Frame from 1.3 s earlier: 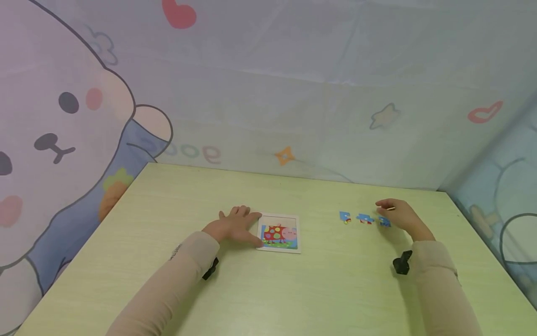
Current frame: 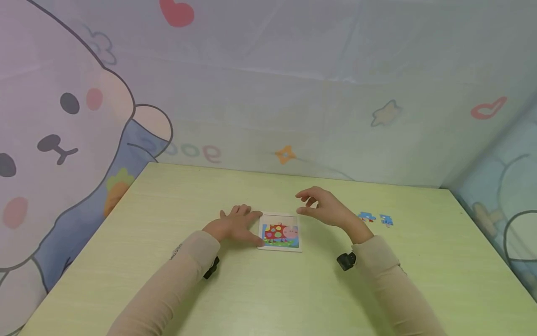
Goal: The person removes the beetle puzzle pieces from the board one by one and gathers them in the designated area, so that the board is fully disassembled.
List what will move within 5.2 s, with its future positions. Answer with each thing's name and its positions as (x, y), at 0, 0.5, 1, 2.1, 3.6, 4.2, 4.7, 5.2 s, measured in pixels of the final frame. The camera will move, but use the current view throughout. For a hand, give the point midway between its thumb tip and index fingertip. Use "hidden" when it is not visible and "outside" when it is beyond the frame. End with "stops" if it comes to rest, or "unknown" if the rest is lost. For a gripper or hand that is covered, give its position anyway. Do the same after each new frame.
right hand: (294, 202) (271, 212) (266, 222) (264, 227) (265, 225) (266, 222) stops

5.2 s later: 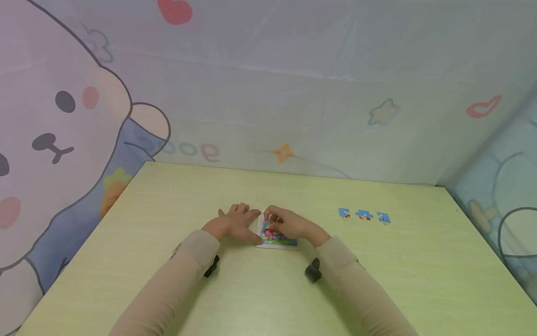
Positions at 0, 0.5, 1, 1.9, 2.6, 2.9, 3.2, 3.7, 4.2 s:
blue and red spotted puzzle piece: (267, 227) (269, 225) (278, 220) (321, 226) (343, 226) (346, 228) stops
right hand: (267, 220) (268, 219) (277, 215) (317, 219) (337, 219) (340, 221) stops

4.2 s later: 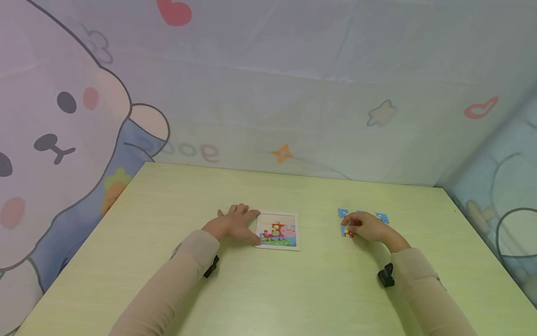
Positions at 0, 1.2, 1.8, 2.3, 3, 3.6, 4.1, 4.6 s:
right hand: (338, 223) (314, 208) (294, 209) (281, 216) (275, 223) (274, 226) stops

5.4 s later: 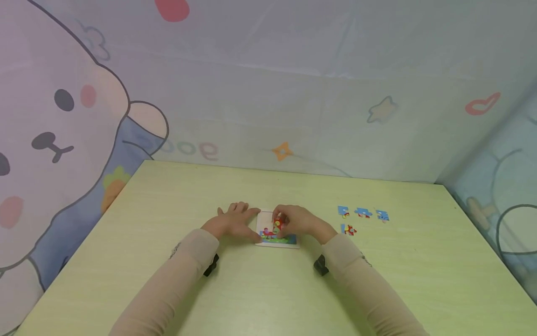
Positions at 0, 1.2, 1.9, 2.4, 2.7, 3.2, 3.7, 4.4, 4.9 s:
red spotted center puzzle piece: (279, 223) (279, 223) (292, 222) (317, 221) (335, 222) (357, 221) (372, 223) (369, 228) (369, 228)
right hand: (273, 225) (277, 219) (290, 216) (311, 217) (328, 217) (350, 215) (361, 218) (360, 222) (358, 222)

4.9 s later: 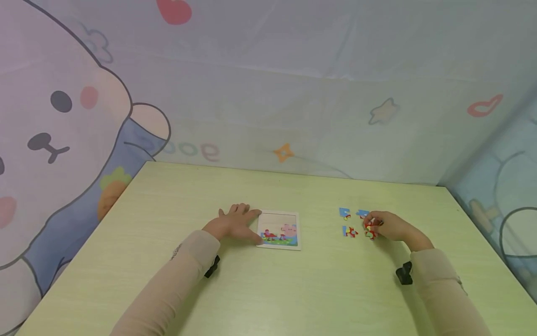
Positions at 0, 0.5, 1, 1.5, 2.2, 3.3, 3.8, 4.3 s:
right hand: (359, 224) (359, 224) (360, 224) (359, 212) (328, 207) (289, 217) (286, 222) (286, 227)

